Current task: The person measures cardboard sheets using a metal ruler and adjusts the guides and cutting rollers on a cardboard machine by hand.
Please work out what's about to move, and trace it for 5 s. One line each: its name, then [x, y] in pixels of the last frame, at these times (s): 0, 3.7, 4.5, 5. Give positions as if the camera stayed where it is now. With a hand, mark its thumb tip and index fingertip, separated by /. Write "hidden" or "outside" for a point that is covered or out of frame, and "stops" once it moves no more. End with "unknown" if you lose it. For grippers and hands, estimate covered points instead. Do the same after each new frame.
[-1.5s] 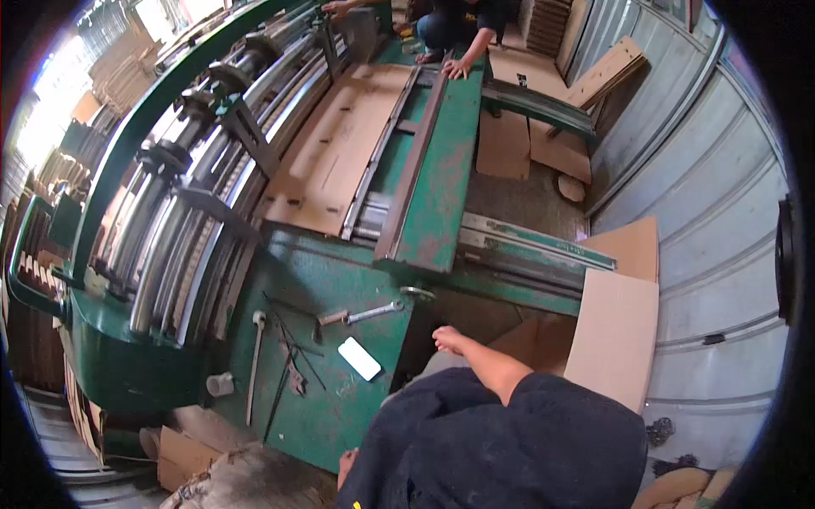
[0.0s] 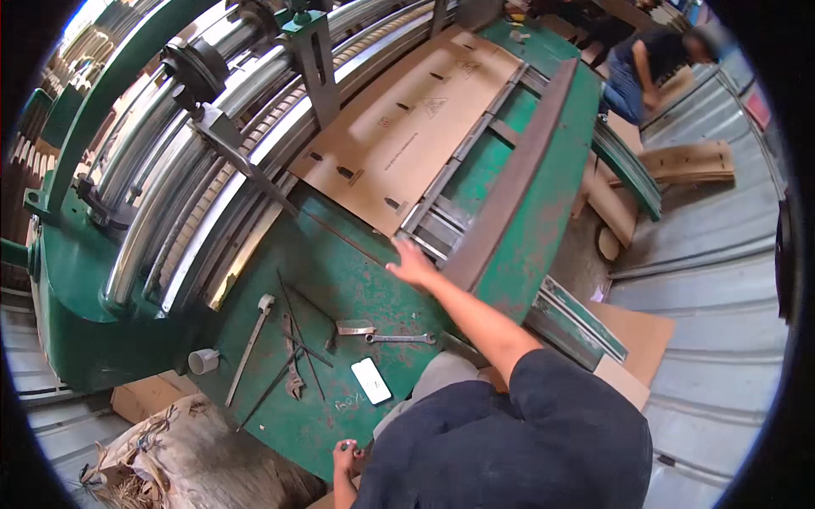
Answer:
metal tape measure: [345, 447] hidden [451, 433] [523, 420]

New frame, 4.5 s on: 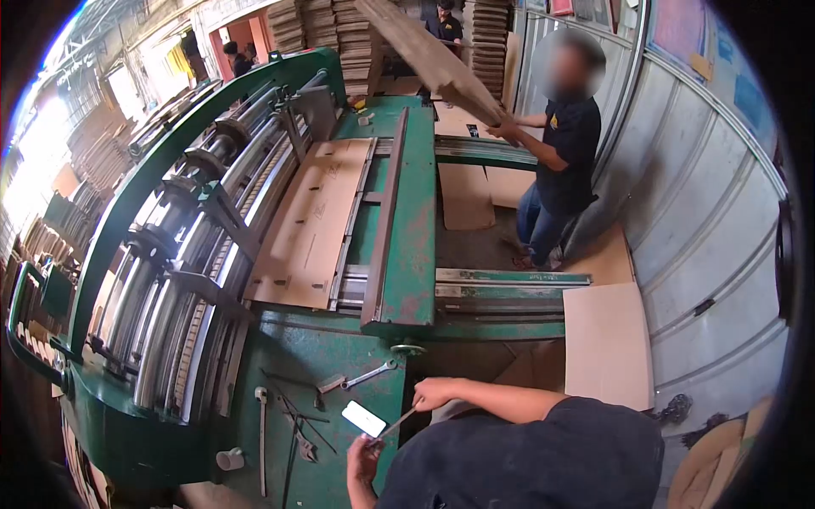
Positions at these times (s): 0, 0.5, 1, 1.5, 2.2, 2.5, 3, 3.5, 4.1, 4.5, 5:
metal tape measure: [418, 405] [469, 361] [509, 318] [511, 306] [498, 302] [489, 303] [465, 296] [465, 295] [462, 278] [499, 222] [545, 130]
left hand: [362, 436]/[367, 440] [347, 404]/[360, 407] [399, 348]/[414, 345] [398, 345]/[407, 343] [380, 307]/[369, 308] [386, 301]/[372, 298] stops
right hand: [421, 407]/[421, 407] [463, 371]/[463, 373] [501, 325]/[503, 331] [505, 310]/[507, 315] [493, 301]/[493, 307] [484, 301]/[483, 306] [460, 295]/[461, 301] [459, 294]/[458, 299] [459, 274]/[456, 279] [502, 214]/[497, 218] [543, 121]/[540, 125]

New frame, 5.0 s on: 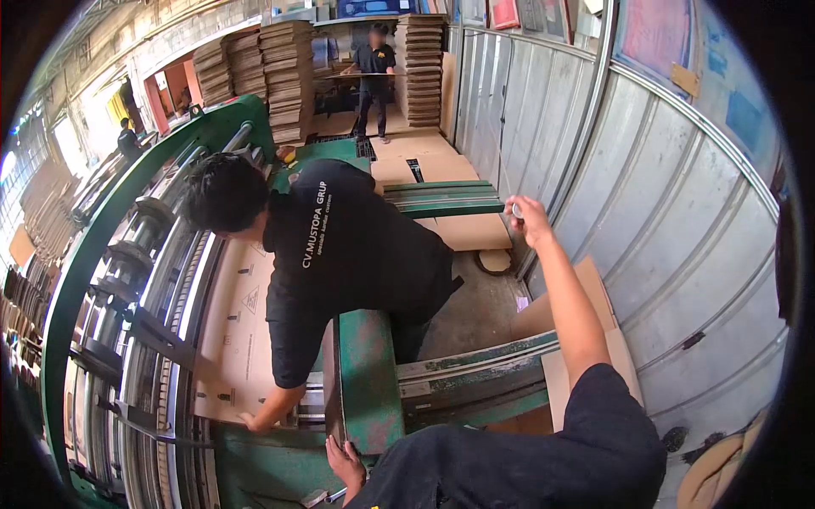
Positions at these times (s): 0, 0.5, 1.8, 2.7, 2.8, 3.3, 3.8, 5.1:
metal tape measure: [517, 211] [530, 194] [416, 383] [452, 343] [455, 336] [473, 317] [452, 274] [441, 353]
plain creased cardboard sheet: [360, 75] [360, 75] [360, 75] [360, 75] [360, 75] [360, 75] [401, 212] [406, 280]
left hand: [348, 445]/[331, 438] [347, 445]/[330, 438] [368, 381]/[380, 375] [356, 381]/[377, 374] [358, 380]/[379, 373] [367, 343]/[368, 333] [345, 288]/[361, 290] [345, 350]/[351, 345]
right hand: [513, 199]/[510, 204] [529, 178]/[522, 183] [410, 390]/[409, 389] [448, 340]/[443, 344] [451, 334]/[446, 338] [469, 314]/[463, 317] [442, 274]/[443, 282] [438, 351]/[435, 343]

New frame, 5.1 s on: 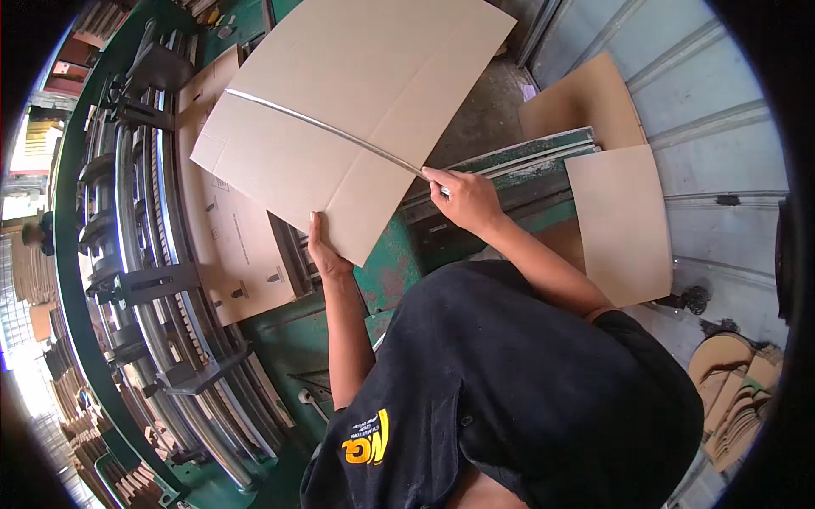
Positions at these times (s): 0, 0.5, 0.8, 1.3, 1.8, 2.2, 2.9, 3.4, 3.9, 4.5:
metal tape measure: [442, 187] [433, 144] [428, 183] [419, 165] [487, 127] [488, 131] [508, 200] [480, 244] [468, 218] [416, 38]
plain creased cardboard sheet: [350, 108] [257, 210] [219, 339] [273, 276] [350, 213] [356, 212] [334, 208] [292, 192] [243, 185] [301, 150]
left hand: [315, 214]/[323, 199] [287, 292]/[299, 280] [277, 349]/[290, 341] [267, 363]/[274, 356] [261, 353]/[266, 349] [260, 352]/[255, 345] [264, 355]/[264, 347] [267, 332]/[259, 324] [284, 304]/[272, 300] [340, 243]/[348, 236]
right hand: [437, 184]/[431, 173] [417, 153]/[413, 151] [420, 194]/[417, 195] [420, 176]/[418, 174] [484, 140]/[477, 137] [485, 142]/[479, 139] [506, 203]/[496, 204] [476, 248]/[466, 251] [459, 219]/[447, 221] [409, 24]/[397, 27]

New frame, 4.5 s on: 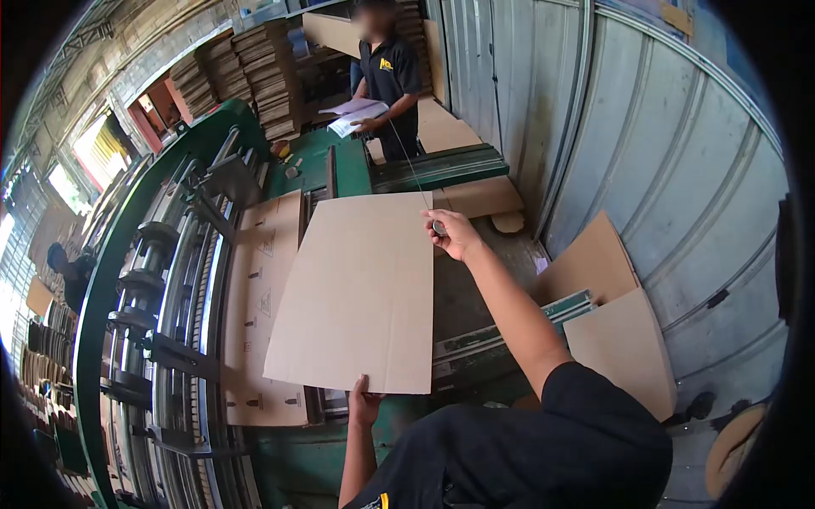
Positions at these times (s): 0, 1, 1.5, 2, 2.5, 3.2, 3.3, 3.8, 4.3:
metal tape measure: [437, 228] [457, 303] [456, 310] [317, 266] [220, 205] hidden hidden hidden hidden
plain creased cardboard sheet: [359, 290] [359, 299] [336, 299] [230, 307] [188, 336] [140, 296] [138, 299] [116, 309] [97, 322]
left hand: [360, 376]/[368, 373] [365, 387]/[370, 382] [323, 375]/[325, 369] [264, 411]/[256, 402] [238, 428]/[227, 418] [151, 354]/[153, 345] [147, 353]/[149, 344] [127, 361]/[126, 350] [110, 371]/[106, 358]
right hand: [433, 217]/[425, 218] [452, 288]/[444, 288] [449, 298]/[441, 298] [307, 271]/[297, 257] [226, 219]/[202, 209] [507, 391]/[506, 393] [507, 390]/[506, 393] [496, 380]/[492, 380] [509, 394]/[515, 398]

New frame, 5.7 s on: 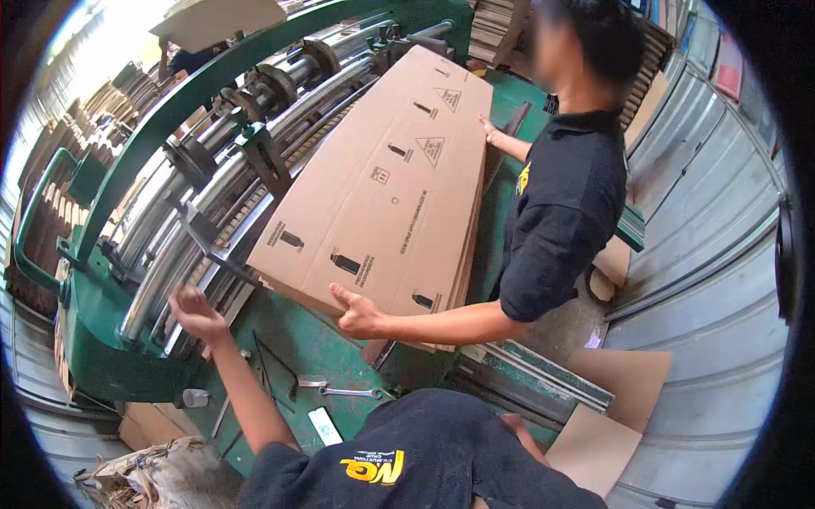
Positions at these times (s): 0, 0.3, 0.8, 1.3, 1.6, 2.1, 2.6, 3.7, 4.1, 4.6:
left hand: [173, 299]/[181, 282] [285, 364]/[298, 360] [351, 404]/[362, 399] [390, 434]/[400, 428] [404, 469]/[412, 461] [495, 486]/[510, 477] outside [383, 491]/[383, 492] [426, 423]/[429, 429] [432, 414]/[437, 422]
right hand: [497, 412]/[496, 420] [514, 411]/[514, 418] [541, 437]/[543, 439] [565, 451]/[566, 453] [575, 444]/[574, 445] [536, 491]/[526, 478] [533, 462]/[529, 452] [499, 473]/[498, 471] [478, 438]/[466, 443] [460, 426]/[450, 427]

